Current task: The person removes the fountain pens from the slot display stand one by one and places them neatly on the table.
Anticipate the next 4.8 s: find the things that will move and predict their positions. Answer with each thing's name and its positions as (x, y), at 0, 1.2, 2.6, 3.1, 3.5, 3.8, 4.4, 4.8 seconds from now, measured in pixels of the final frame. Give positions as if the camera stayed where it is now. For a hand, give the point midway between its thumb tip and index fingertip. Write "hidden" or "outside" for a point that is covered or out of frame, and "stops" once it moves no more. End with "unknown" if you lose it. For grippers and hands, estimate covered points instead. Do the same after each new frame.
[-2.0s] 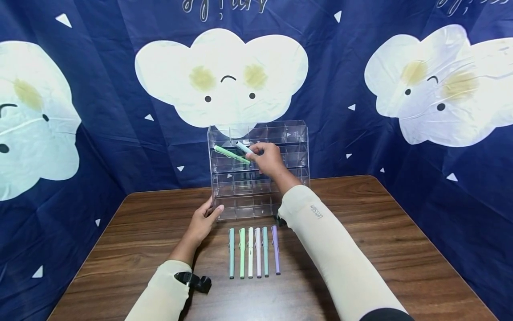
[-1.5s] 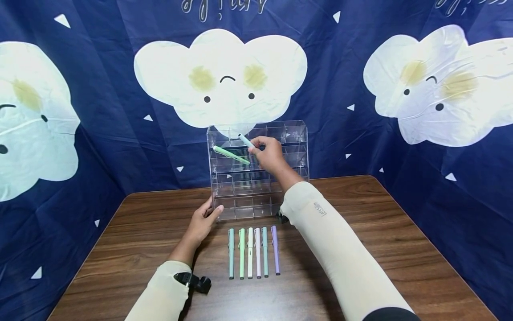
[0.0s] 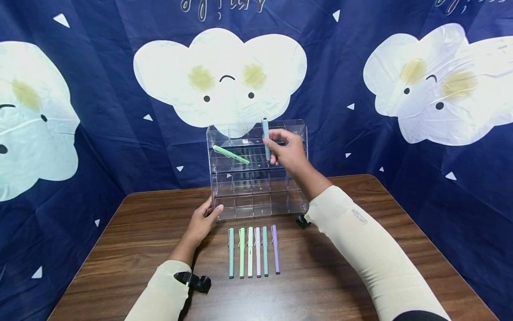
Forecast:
light blue fountain pen: (266, 139) (280, 187) (286, 234) (284, 243) (284, 246) stops
right hand: (257, 136) (274, 188) (277, 219) (277, 228) (275, 232) stops

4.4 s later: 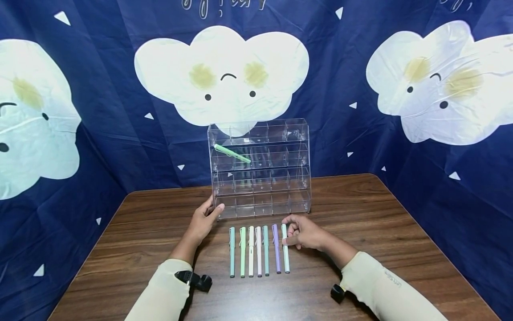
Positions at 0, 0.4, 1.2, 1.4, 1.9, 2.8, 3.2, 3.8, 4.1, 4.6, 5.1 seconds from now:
right hand: (276, 233) (276, 233) (274, 223) (271, 219) (265, 195) (240, 158) (231, 149) (221, 151) (218, 152) (217, 151) (220, 146)

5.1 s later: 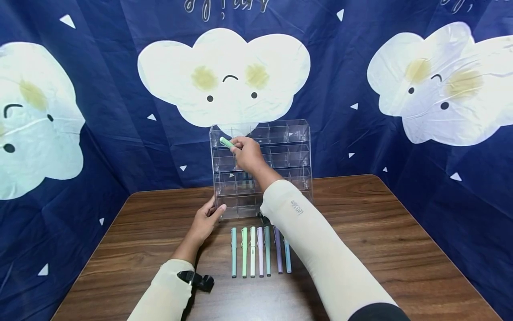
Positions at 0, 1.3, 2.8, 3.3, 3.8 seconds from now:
bright green fountain pen: (234, 148) (264, 129) (294, 218) (299, 230) (298, 234)
right hand: (222, 146) (257, 121) (288, 214) stops

